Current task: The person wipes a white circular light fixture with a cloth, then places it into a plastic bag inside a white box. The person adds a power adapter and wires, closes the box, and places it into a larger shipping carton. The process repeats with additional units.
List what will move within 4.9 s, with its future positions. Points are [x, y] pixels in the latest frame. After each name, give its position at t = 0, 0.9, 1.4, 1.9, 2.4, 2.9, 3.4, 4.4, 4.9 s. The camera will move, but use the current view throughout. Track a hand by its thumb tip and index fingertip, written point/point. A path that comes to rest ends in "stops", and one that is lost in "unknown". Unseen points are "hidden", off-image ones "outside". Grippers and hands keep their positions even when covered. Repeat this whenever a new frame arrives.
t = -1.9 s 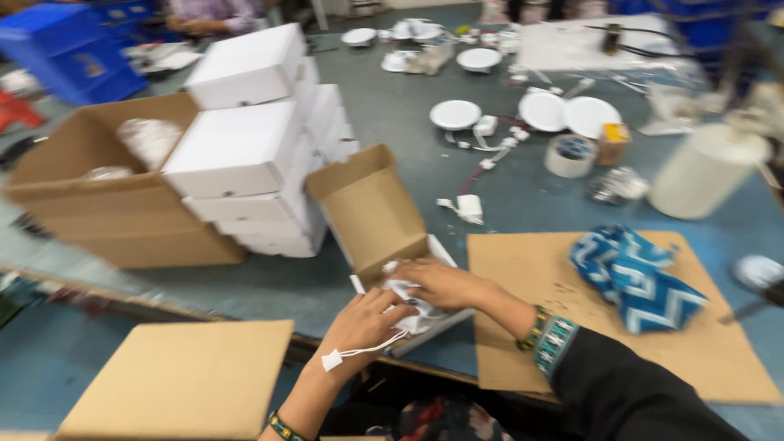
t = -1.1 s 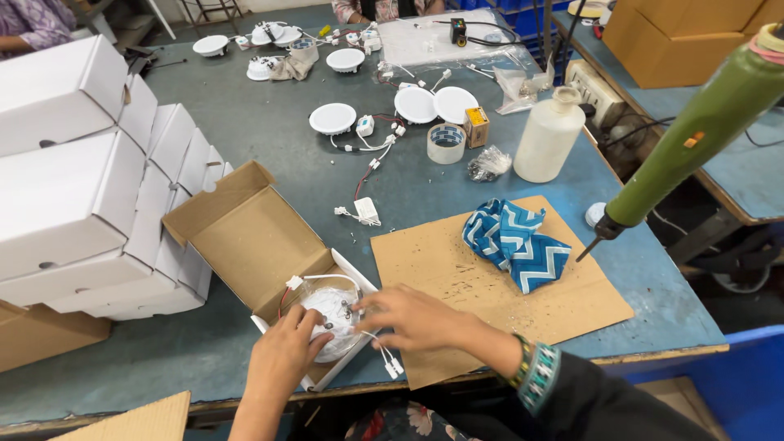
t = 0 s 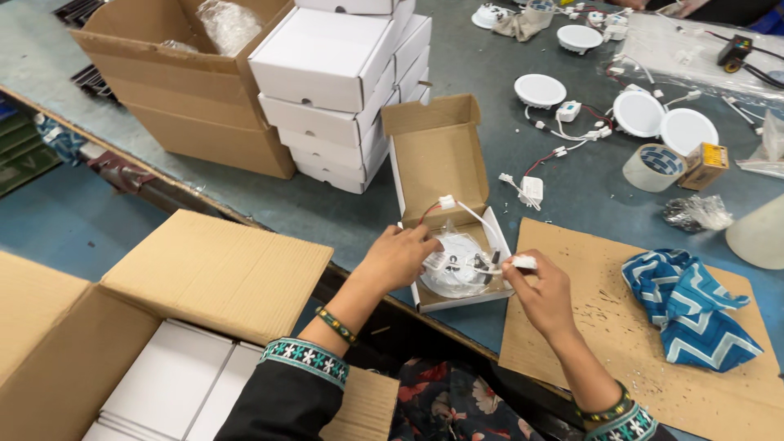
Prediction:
bagged round light fixture with wires: [454, 265] [455, 269] [453, 261] [447, 258] stops
left hand: [422, 271]/[438, 250] [441, 254]/[430, 219] [450, 253]/[426, 215] [432, 241]/[414, 221] [421, 275]/[420, 247] [411, 264]/[419, 260] [411, 266]/[412, 258] [418, 276]/[404, 239] [423, 267]/[417, 241]
right hand: [504, 271]/[506, 269] [489, 251]/[488, 234] [483, 265]/[485, 233] [477, 303]/[471, 274] [472, 273]/[470, 259] [473, 278]/[477, 235] [475, 277]/[447, 209] [455, 231]/[450, 215] [455, 233]/[449, 224]

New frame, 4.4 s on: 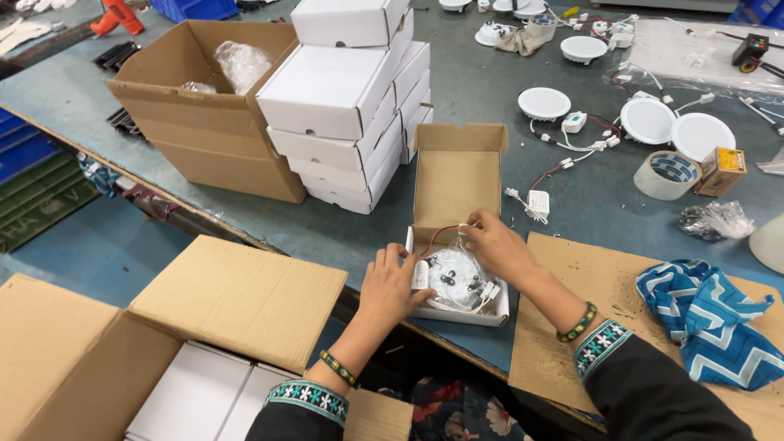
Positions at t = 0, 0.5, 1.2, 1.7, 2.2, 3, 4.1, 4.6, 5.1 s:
white cardboard product box: [458, 233] [458, 233] [458, 233] [458, 233] [458, 233] [456, 259] [449, 275] stops
left hand: [431, 293]/[417, 256] [436, 284]/[430, 258] [415, 269]/[421, 248] [428, 278]/[430, 265] [465, 319]/[457, 300] [395, 201]/[409, 207] [418, 324]/[400, 311] [415, 326]/[406, 322] [414, 336]/[406, 280]
right hand: [468, 247]/[462, 231] [468, 249]/[462, 240] [468, 335]/[471, 302] [482, 336]/[484, 314] [544, 221]/[531, 213] [496, 261]/[518, 211] [508, 327]/[510, 301] [517, 310]/[512, 308] [504, 323]/[503, 273]

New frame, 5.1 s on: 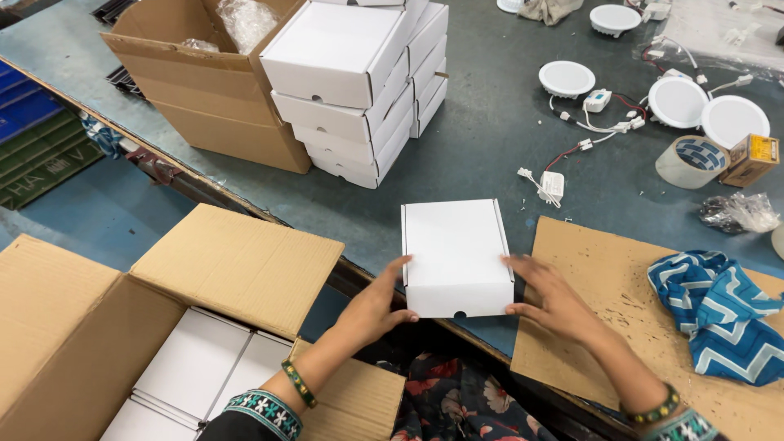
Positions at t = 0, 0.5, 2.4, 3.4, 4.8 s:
white cardboard product box: [456, 257] [451, 248] [334, 31] stops
white cardboard product box: [255, 367] [255, 367] [255, 367] [288, 393] [284, 337]
left hand: [412, 316]/[406, 260] [411, 298]/[415, 264] [310, 383]/[298, 333] [280, 345]/[258, 324] [245, 347]/[191, 310]
right hand: [504, 307]/[506, 257] [497, 294]/[496, 263] [357, 160]/[384, 108] outside/[285, 412] [481, 356]/[465, 326]

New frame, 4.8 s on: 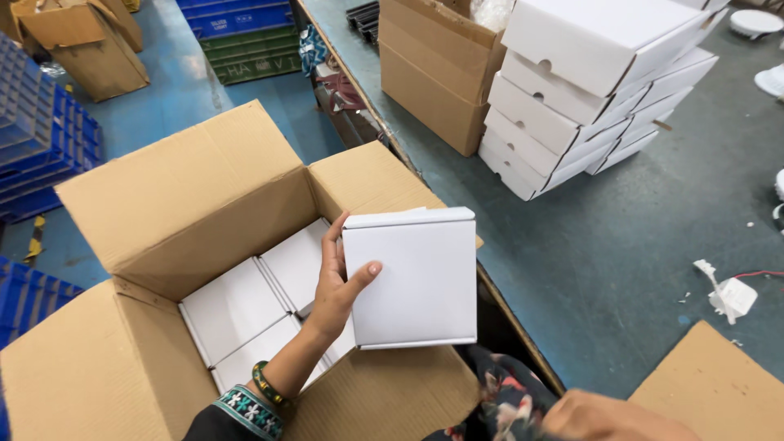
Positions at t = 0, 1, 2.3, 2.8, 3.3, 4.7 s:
white cardboard product box: [410, 279] [412, 277] [556, 312] [606, 299] [594, 285] [608, 267]
clear plastic bag: hidden hidden hidden hidden [570, 316] [606, 296]
left hand: [378, 269]/[348, 218] [383, 261]/[353, 206] [506, 276]/[499, 269] [555, 329]/[570, 270] [530, 344]/[539, 342] [584, 271]/[604, 278]
right hand: [562, 410]/[557, 373] outside [616, 377]/[700, 340] [594, 352]/[645, 309] [712, 254]/[700, 262] [635, 340]/[693, 318]

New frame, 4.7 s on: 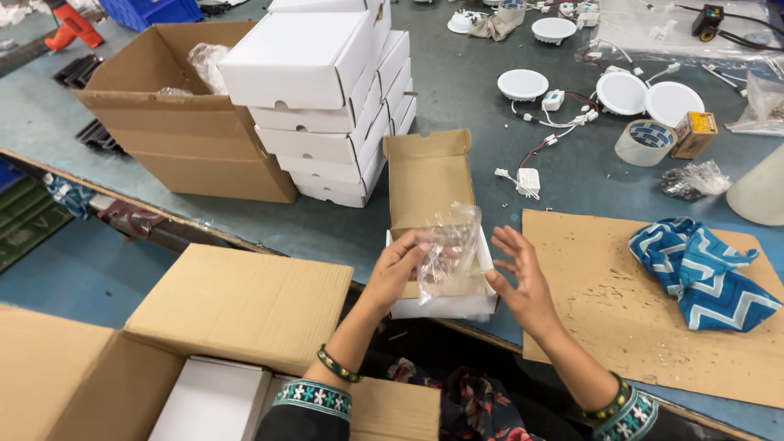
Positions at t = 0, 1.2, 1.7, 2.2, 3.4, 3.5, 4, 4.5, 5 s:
clear plastic bag: [450, 251] [439, 258] [419, 254] [435, 273] [448, 258] stops
round white light fixture: [622, 92] [622, 92] [622, 92] [622, 92] [622, 92] [622, 92] [585, 150] [536, 225] [536, 225]
small white power adapter with wires: [528, 180] [528, 180] [528, 180] [528, 180] [513, 173] [516, 162] [718, 145] [624, 256] [636, 256]
left hand: [424, 244]/[441, 239] [386, 238]/[401, 240] [375, 250]/[382, 247] [433, 268]/[442, 264] [440, 287]/[438, 275] [440, 286]/[437, 274] [440, 285]/[438, 275] [431, 276]/[436, 264] [431, 280]/[434, 269]
right hand: [485, 270]/[507, 226] [497, 260]/[494, 253] [474, 238]/[473, 223] [453, 286]/[444, 267] [499, 186]/[523, 172] [506, 173]/[527, 163] [708, 175]/[695, 138] [620, 266]/[632, 242] [592, 205]/[597, 196]

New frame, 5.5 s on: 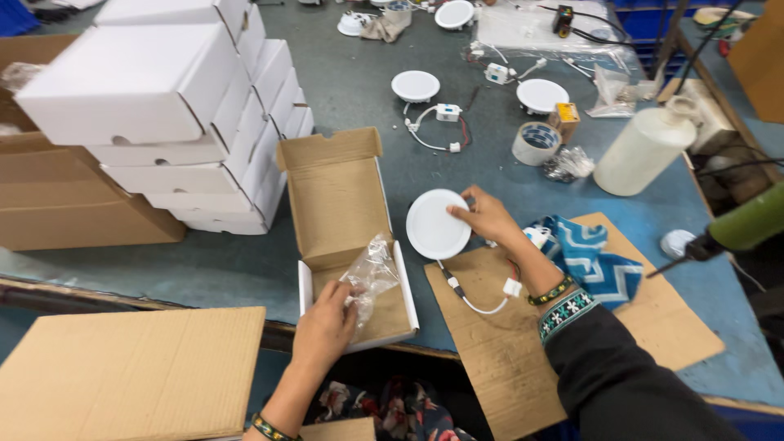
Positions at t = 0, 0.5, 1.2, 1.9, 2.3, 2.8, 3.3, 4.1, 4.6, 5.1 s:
white cardboard product box: [347, 251] [347, 251] [347, 251] [347, 251] [347, 251] [347, 251] [347, 251] [347, 251] [347, 251] [367, 243]
clear plastic bag: [370, 276] [376, 278] [356, 250] [347, 250] [346, 231] [327, 225] [347, 221] [361, 256] [392, 254] [353, 282]
round white light fixture: [439, 224] [662, 391] [536, 335] [427, 311] [409, 307] [415, 282] [395, 288] [361, 267] [384, 258] [347, 289]
left hand: [356, 305]/[359, 292] [355, 307]/[362, 292] [342, 287]/[334, 256] [361, 313]/[375, 272] [372, 307]/[390, 268] [375, 299]/[387, 268] [392, 297]/[394, 274] [417, 319]/[423, 307] [392, 312]/[397, 287] [300, 283]/[297, 277]
right hand: [454, 206]/[466, 201] [654, 339]/[619, 343] [561, 320]/[543, 308] [444, 306]/[450, 277] [423, 307]/[433, 278] [428, 305]/[443, 268] [418, 305]/[430, 273] [414, 305]/[405, 269] [437, 289]/[425, 254] [369, 310]/[368, 306]

